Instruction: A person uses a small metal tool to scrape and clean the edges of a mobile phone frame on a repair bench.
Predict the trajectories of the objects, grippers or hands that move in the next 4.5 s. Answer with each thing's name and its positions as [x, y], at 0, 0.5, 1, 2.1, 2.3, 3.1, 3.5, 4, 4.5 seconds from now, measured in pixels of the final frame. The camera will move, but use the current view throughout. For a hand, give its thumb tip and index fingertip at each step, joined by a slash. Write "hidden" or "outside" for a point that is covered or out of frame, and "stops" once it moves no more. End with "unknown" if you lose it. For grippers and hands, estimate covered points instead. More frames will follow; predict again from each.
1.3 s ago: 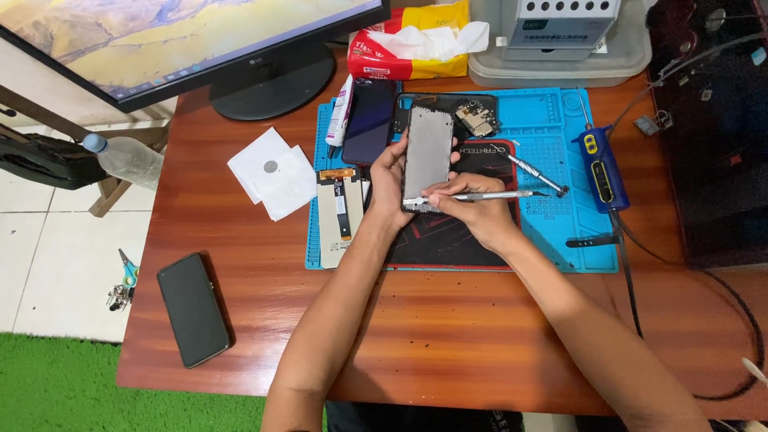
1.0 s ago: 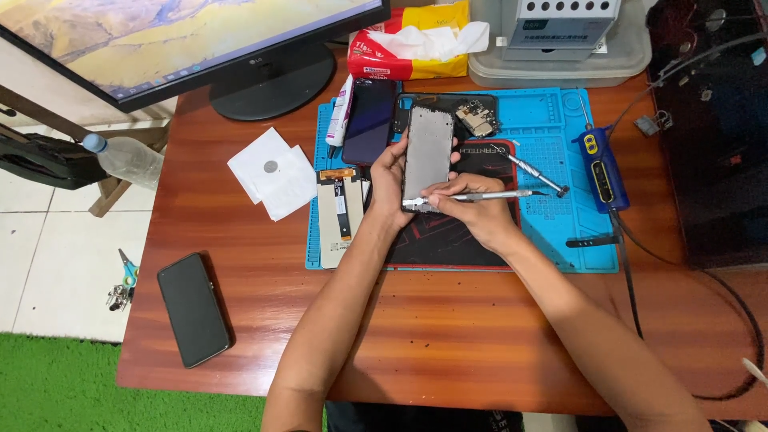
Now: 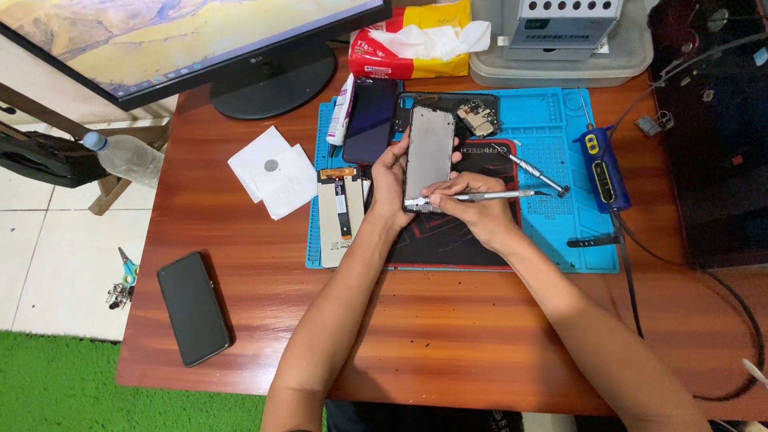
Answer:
right hand: [428, 201]/[444, 198] [429, 198]/[441, 196] [428, 193]/[439, 191] [427, 197]/[440, 194] [427, 194]/[439, 193] [429, 198]/[442, 196] [428, 198]/[441, 197] [429, 197]/[445, 196] [453, 168]/[448, 173]

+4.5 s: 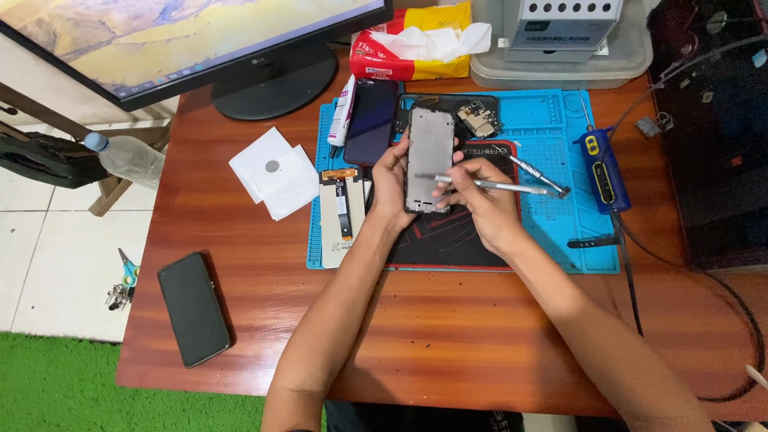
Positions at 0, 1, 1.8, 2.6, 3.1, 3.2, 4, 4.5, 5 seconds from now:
grey phone frame: [430, 161] [403, 140] [407, 136] [429, 150] [421, 149] stops
silver metal scraper tool: [488, 185] [427, 241] [432, 241] [484, 212] [455, 250] [453, 252] [445, 255] [459, 248] [460, 247]
left hand: [407, 138]/[438, 128] [379, 133]/[373, 101] [383, 129]/[375, 94] [408, 117]/[442, 109] [393, 108]/[444, 110] [393, 107]/[440, 108] [405, 104]/[441, 111] stops
right hand: [453, 168]/[448, 174] [405, 216]/[399, 182] [407, 218]/[403, 182] [458, 183]/[449, 158] [418, 222]/[418, 217] [416, 224]/[413, 223] [418, 215]/[415, 228] [418, 215]/[416, 215] [420, 216]/[418, 218]

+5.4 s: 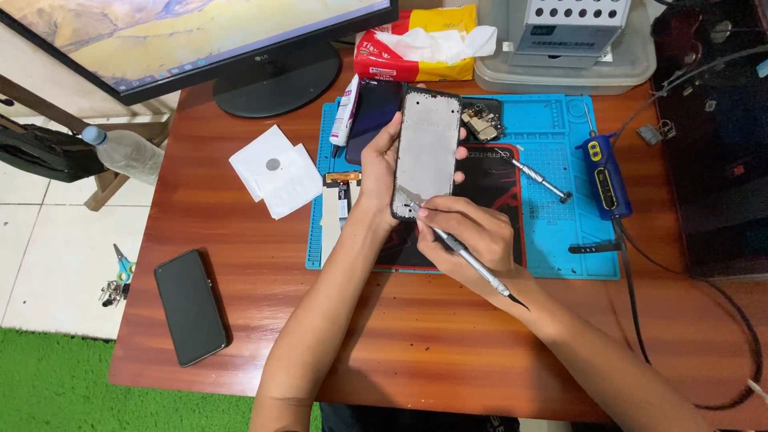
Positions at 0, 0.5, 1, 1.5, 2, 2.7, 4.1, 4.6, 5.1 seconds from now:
silver metal scraper tool: [462, 251] [458, 247] [453, 245] [483, 222] [486, 158] [542, 134] [523, 178] stops
left hand: [410, 105]/[450, 113] [414, 113]/[448, 120] [407, 122]/[447, 126] [388, 123]/[428, 122] [374, 129]/[397, 105] [414, 158]/[411, 137] [421, 166]/[417, 136] stops
right hand: [424, 218]/[420, 219] [424, 214]/[420, 220] [420, 214]/[420, 217] [468, 189]/[450, 170] [473, 180]/[475, 185] [537, 118]/[508, 120] [494, 169]/[490, 161] [486, 169]/[483, 161] [486, 170]/[482, 165]

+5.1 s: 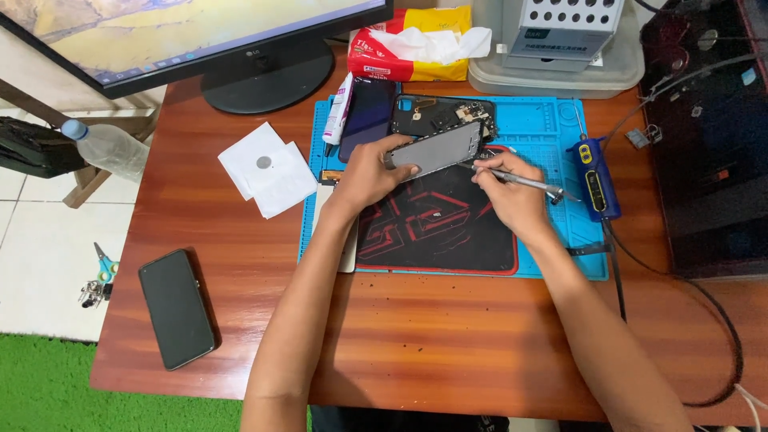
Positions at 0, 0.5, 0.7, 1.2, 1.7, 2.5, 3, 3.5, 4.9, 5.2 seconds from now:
grey phone frame: [434, 151] [434, 150] [433, 150] [432, 149] [474, 139] [456, 182] [427, 178] [438, 193] stops
silver metal scraper tool: [514, 178] [516, 177] [515, 178] [519, 181] [532, 179] [498, 193] [515, 191] [483, 198] stops
left hand: [416, 167]/[415, 136] [417, 168]/[415, 137] [417, 167]/[414, 137] [416, 166]/[412, 138] [445, 168]/[436, 158] [466, 148]/[466, 113] [397, 122]/[443, 128] [409, 135]/[444, 128] stops
right hand: [480, 171]/[476, 165] [478, 173]/[472, 165] [483, 168]/[479, 162] [484, 168]/[480, 162] [503, 138]/[497, 151] [485, 155]/[483, 165] [496, 154]/[493, 155] [468, 172]/[476, 159] [466, 165]/[465, 163] [463, 166]/[465, 164]

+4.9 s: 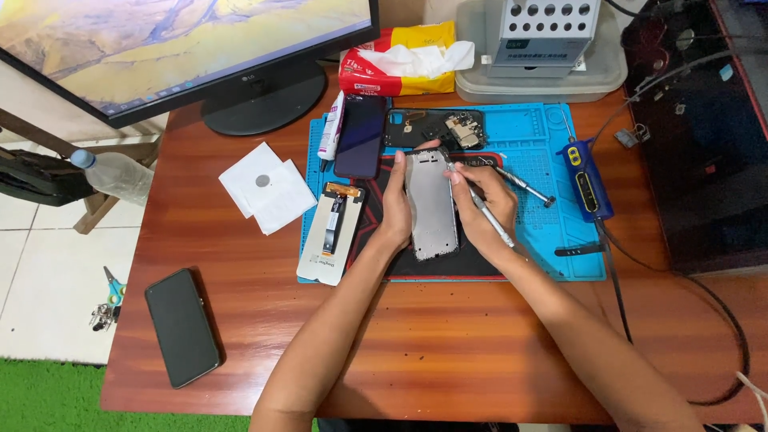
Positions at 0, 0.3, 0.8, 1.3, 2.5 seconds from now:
silver metal scraper tool: [481, 205] [478, 206] [478, 210] [475, 219] [469, 235]
left hand: [399, 152]/[437, 138] [400, 152]/[437, 139] [399, 155]/[437, 140] [397, 156]/[433, 141] [380, 159]/[411, 138]
right hand: [455, 174]/[454, 172] [453, 175]/[454, 172] [457, 172]/[456, 178] [456, 178]/[456, 186] [450, 197]/[451, 211]

